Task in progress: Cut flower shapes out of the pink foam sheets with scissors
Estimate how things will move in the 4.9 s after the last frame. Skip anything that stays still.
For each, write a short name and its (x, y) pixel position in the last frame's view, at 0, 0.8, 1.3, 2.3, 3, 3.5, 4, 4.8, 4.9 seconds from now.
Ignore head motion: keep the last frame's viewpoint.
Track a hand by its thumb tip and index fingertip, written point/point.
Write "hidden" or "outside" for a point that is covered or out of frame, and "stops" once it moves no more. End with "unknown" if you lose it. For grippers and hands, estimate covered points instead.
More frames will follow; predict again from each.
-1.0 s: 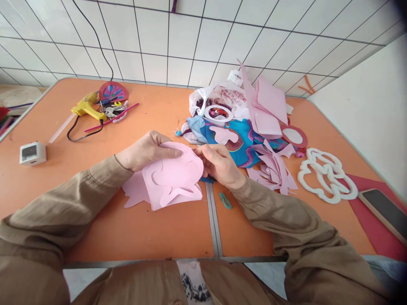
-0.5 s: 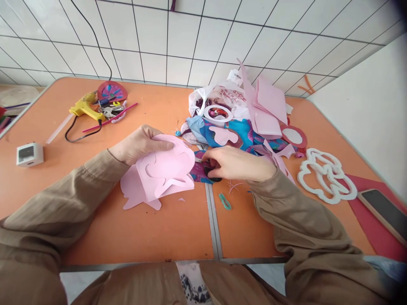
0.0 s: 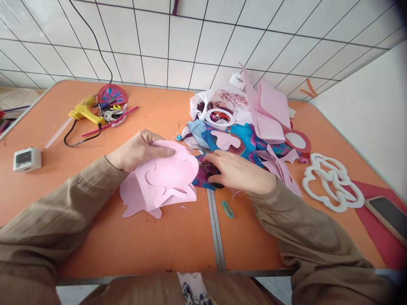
pink foam sheets with cutout template: (167, 174) (166, 170) (166, 172) (165, 172) (170, 176) (167, 169) (173, 156) stops
black-handled scissors: (211, 169) (229, 151) (222, 161) (217, 160) (213, 166) (213, 156) (215, 154) (211, 155) (211, 155)
left hand: (179, 154)/(176, 158) (176, 147)/(171, 150) (178, 152)/(172, 156) (176, 151)/(170, 157) (183, 157)/(180, 161) (176, 146)/(173, 148) (168, 129)/(163, 139) stops
right hand: (211, 177)/(204, 164) (226, 151)/(217, 145) (237, 184)/(210, 162) (222, 172)/(205, 164) (222, 182)/(198, 168) (221, 171)/(201, 163) (216, 163)/(203, 162) (208, 167)/(206, 168) (207, 166)/(205, 168)

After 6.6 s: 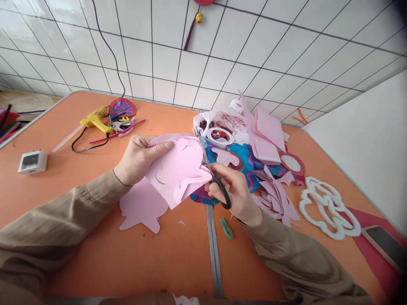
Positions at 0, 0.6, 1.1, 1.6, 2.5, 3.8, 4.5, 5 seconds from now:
right hand: (206, 181)/(200, 180) (211, 186)/(200, 181) (210, 185)/(197, 178) (208, 184)/(197, 178) (208, 185)/(196, 178) (207, 185)/(197, 179) (204, 184)/(194, 174) (205, 184)/(196, 177)

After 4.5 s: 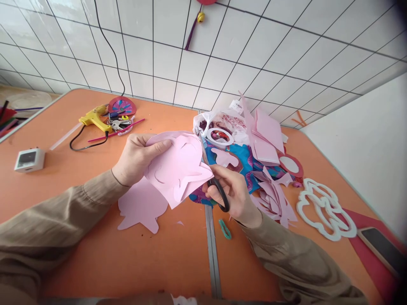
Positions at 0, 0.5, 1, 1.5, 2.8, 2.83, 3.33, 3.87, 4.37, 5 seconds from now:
pink foam sheets with cutout template: (176, 167) (176, 167) (176, 166) (172, 165) (167, 164) (167, 164) (162, 163) (160, 163) (163, 167) (163, 169)
left hand: (173, 141)/(169, 149) (174, 141)/(170, 148) (174, 141)/(171, 147) (171, 140)/(164, 148) (170, 137)/(158, 149) (170, 137)/(157, 149) (168, 137)/(156, 148) (168, 139)/(161, 145) (169, 142)/(166, 148) (171, 145)/(166, 151)
right hand: (204, 185)/(194, 174) (205, 184)/(195, 177) (204, 185)/(194, 175) (203, 185)/(195, 179) (205, 188)/(201, 187) (204, 188)/(201, 187) (204, 191)/(203, 188) (205, 191)/(202, 187) (215, 197)/(206, 192) (214, 198)/(206, 190)

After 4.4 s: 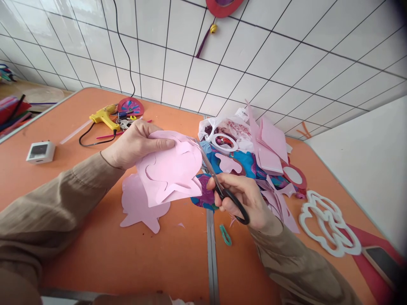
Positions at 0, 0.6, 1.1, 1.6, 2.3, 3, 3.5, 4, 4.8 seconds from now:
pink foam sheets with cutout template: (169, 167) (169, 169) (168, 170) (168, 172) (169, 172) (168, 169) (174, 175) (180, 187) (187, 203)
black-handled scissors: (218, 183) (218, 185) (221, 187) (222, 187) (223, 185) (220, 178) (206, 175) hidden hidden
left hand: (177, 144)/(173, 150) (179, 147)/(173, 152) (179, 148)/(172, 154) (180, 150)/(172, 154) (180, 151)/(172, 156) (177, 146)/(173, 149) (183, 149)/(174, 154) (190, 163)/(176, 169) (202, 183)/(192, 188)
right hand: (220, 200)/(210, 195) (219, 201)/(210, 194) (215, 202)/(214, 196) (217, 201)/(215, 195) (218, 201)/(216, 195) (212, 190)/(209, 174) (204, 186)/(204, 190) (213, 171)/(201, 177) (205, 183)/(209, 187)

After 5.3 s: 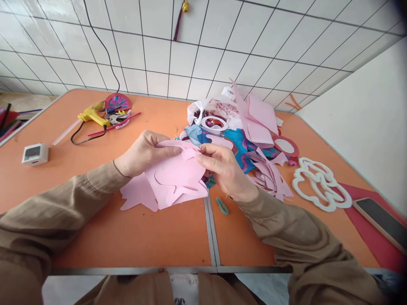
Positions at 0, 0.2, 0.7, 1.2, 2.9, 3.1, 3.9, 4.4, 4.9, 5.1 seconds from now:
pink foam sheets with cutout template: (176, 174) (177, 176) (177, 179) (180, 183) (176, 180) (174, 175) (177, 173) (175, 174) (177, 181) (177, 182)
left hand: (185, 150)/(178, 158) (188, 155)/(185, 161) (191, 159)/(186, 164) (190, 161)/(191, 161) (189, 159)/(178, 166) (186, 153)/(180, 157) (185, 149)/(181, 154) (185, 149)/(179, 157) (189, 155)/(185, 161) (190, 158)/(186, 164)
right hand: (193, 156)/(194, 160) (190, 160)/(189, 147) (191, 159)/(194, 165) (191, 159)/(199, 165) (202, 142)/(203, 169) (200, 147)/(202, 173) (190, 161)/(207, 170) (189, 164)/(205, 168) (189, 158)/(203, 168) (188, 160)/(202, 169)

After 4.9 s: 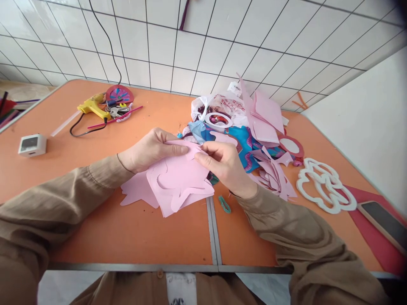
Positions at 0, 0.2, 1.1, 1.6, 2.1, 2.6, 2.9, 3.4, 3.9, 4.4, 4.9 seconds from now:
pink foam sheets with cutout template: (180, 177) (180, 179) (179, 182) (184, 170) (187, 163) (186, 162) (185, 161) (184, 162) (181, 178) (181, 177) (184, 170)
left hand: (194, 151)/(189, 157) (195, 154)/(190, 160) (194, 160)/(193, 162) (177, 120)/(187, 152) (187, 144)/(184, 152) (188, 144)/(186, 150) (187, 143)/(185, 149) (186, 141)/(182, 151) (197, 159)/(195, 161) (195, 163)/(195, 162) (186, 137)/(186, 153)
right hand: (194, 154)/(208, 164) (193, 156)/(207, 165) (192, 161)/(206, 165) (197, 153)/(211, 157) (201, 148)/(215, 153) (200, 146)/(213, 153) (199, 145)/(212, 152) (200, 147)/(212, 154) (194, 158)/(210, 164) (194, 158)/(211, 164) (199, 151)/(213, 157)

